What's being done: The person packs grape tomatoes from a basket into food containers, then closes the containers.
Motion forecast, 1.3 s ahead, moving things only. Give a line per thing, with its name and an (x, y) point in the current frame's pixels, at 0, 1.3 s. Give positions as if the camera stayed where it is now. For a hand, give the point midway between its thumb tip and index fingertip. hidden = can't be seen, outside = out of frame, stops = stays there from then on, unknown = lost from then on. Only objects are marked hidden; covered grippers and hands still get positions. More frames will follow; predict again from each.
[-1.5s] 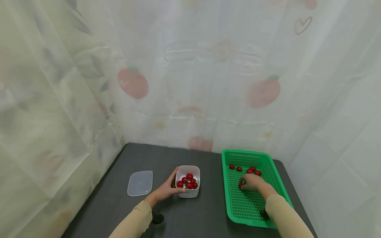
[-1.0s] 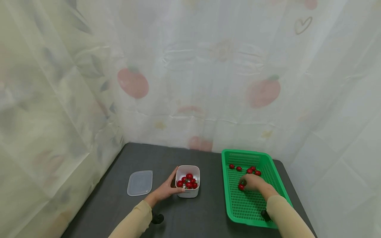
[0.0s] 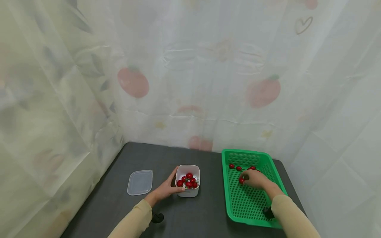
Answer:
red grape tomato: (242, 180) (219, 163)
right hand: (238, 182) (216, 164)

